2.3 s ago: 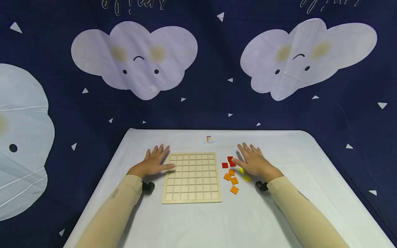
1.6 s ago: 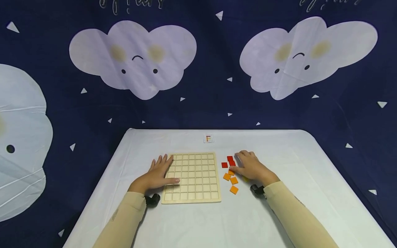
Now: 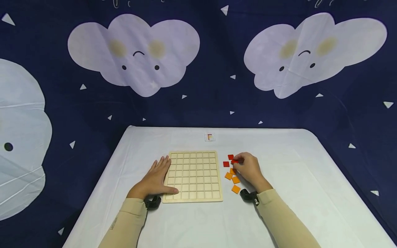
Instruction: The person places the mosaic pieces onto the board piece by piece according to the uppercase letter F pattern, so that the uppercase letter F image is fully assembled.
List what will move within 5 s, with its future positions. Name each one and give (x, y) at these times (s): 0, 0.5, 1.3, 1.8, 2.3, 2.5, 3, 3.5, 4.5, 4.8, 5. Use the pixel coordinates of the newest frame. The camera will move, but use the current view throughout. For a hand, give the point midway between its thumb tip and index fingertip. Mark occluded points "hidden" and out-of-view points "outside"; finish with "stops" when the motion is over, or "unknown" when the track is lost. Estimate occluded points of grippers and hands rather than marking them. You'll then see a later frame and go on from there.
red square tile: (234, 162) (227, 159) (214, 157) (207, 157) (200, 158) (198, 158) (195, 160) (192, 160) (186, 161) stops
right hand: (235, 162) (229, 162) (215, 159) (208, 160) (202, 160) (200, 160) (196, 161) (193, 161) (186, 162) stops

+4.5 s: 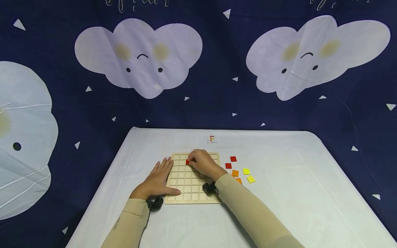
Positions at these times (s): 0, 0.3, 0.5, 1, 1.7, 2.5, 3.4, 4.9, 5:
right hand: (188, 163) (188, 163) (188, 164) (189, 163) (207, 160) (229, 167) stops

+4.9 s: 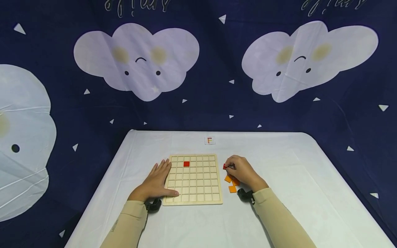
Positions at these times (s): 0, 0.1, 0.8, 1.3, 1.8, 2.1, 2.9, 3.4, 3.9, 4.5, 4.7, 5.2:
red square tile: (225, 167) (225, 167) (222, 165) (220, 164) (216, 162) (214, 161) (208, 159) (201, 162) (196, 164) (193, 166) stops
right hand: (226, 169) (226, 169) (224, 167) (222, 165) (218, 163) (216, 162) (209, 161) (202, 164) (197, 165) (194, 167) stops

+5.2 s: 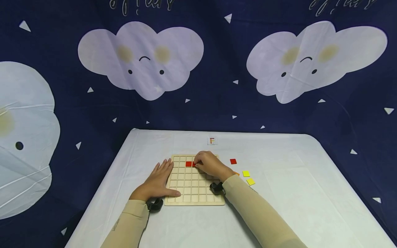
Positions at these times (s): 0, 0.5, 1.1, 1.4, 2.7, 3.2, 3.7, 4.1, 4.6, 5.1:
right hand: (195, 165) (195, 165) (200, 163) (212, 157) (233, 162) stops

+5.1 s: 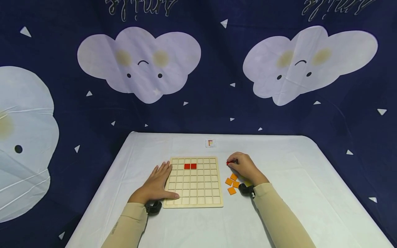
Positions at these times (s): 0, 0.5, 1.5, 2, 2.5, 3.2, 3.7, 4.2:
red square tile: (229, 163) (225, 164) (216, 164) (212, 164) (209, 164) (201, 166) stops
right hand: (228, 163) (224, 163) (215, 164) (212, 163) (208, 164) (200, 167) stops

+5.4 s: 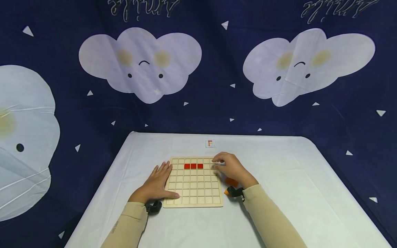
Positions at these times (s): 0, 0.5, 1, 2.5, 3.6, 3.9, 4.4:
orange square tile: (226, 193) (226, 193) (226, 193) (228, 192) (221, 179) (218, 176) (204, 172)
right hand: (214, 165) (225, 173) (230, 181) (228, 195) (224, 180) (220, 177) (206, 174)

